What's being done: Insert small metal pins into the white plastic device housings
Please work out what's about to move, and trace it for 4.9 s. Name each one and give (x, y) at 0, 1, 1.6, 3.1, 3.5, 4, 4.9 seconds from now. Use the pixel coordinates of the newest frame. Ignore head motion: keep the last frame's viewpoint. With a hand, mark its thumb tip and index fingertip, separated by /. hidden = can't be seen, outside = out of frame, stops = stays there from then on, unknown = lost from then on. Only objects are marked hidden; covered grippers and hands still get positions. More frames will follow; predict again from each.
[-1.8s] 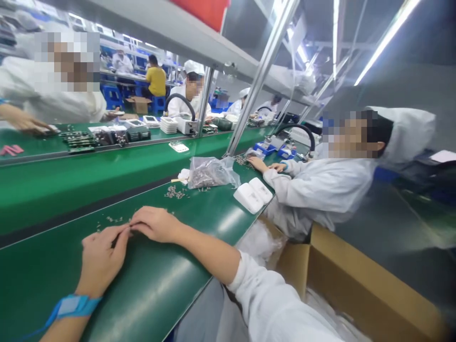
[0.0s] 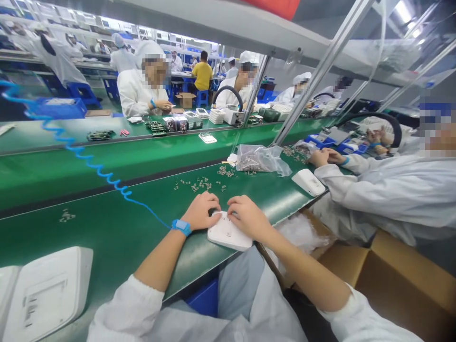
left hand: (220, 214)/(219, 213) (221, 219)/(215, 216) (220, 221)/(214, 216) (219, 225)/(212, 223) stops
right hand: (230, 212)/(228, 216) (231, 221)/(227, 224) (231, 219)/(226, 220) (239, 239)/(235, 241) (235, 229)/(237, 241) (232, 231)/(240, 239) (233, 227)/(229, 232)

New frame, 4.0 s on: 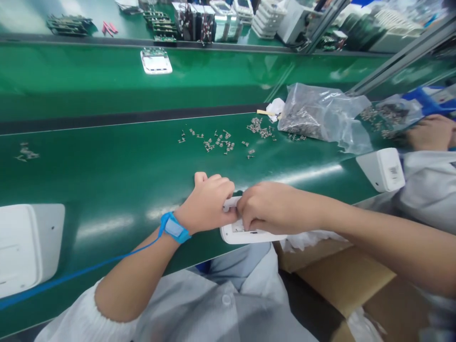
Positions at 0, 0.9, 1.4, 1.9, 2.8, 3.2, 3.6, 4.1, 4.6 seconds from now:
white plastic device housing: (251, 221) (251, 223) (252, 223) (251, 223) (145, 233) (80, 239) stops
white plastic device housing: (383, 170) (383, 170) (383, 170) (383, 170) (367, 169) (272, 215) (264, 224) (259, 233) (252, 236)
right hand: (248, 222)/(258, 237) (249, 214)/(242, 217) (249, 218)/(244, 226) (247, 222)/(244, 227) (348, 168)/(364, 164) (263, 188)/(257, 187) (243, 142)/(241, 143) (262, 198)/(257, 199) (253, 217)/(251, 222)

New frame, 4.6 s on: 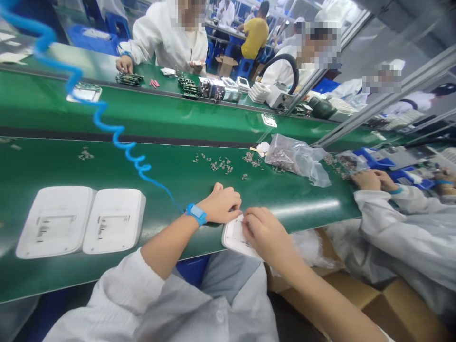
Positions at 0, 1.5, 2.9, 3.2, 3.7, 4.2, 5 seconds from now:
white plastic device housing: (244, 237) (252, 227) (254, 231) (255, 230) (255, 233) (257, 227) (258, 221)
right hand: (246, 221)/(245, 225) (252, 222)/(246, 224) (254, 219)/(255, 222) (255, 219)/(254, 223) (253, 222)/(257, 227) (252, 235)/(252, 240) (252, 230)/(256, 239)

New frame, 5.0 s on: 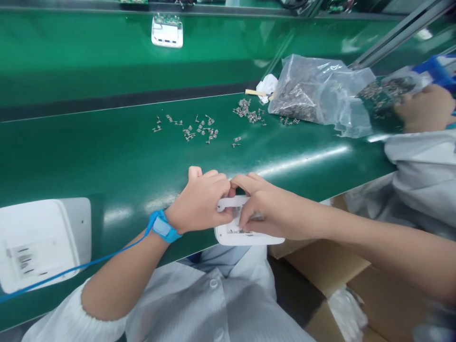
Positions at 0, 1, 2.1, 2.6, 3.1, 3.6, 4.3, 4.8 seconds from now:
white plastic device housing: (247, 222) (246, 225) (189, 228) (88, 224) outside outside stops
left hand: (227, 207)/(222, 201) (231, 210)/(222, 202) (158, 256)/(155, 269) (50, 269)/(41, 292) outside/(1, 215) (196, 141)/(195, 137) (194, 139)/(199, 140) (197, 145)/(201, 148)
right hand: (243, 223)/(247, 236) (239, 221)/(243, 235) (239, 146)/(231, 144) (236, 148)/(229, 148) (256, 92)/(245, 86) (201, 131)/(203, 131) (203, 133)/(200, 135) (201, 135)/(202, 139)

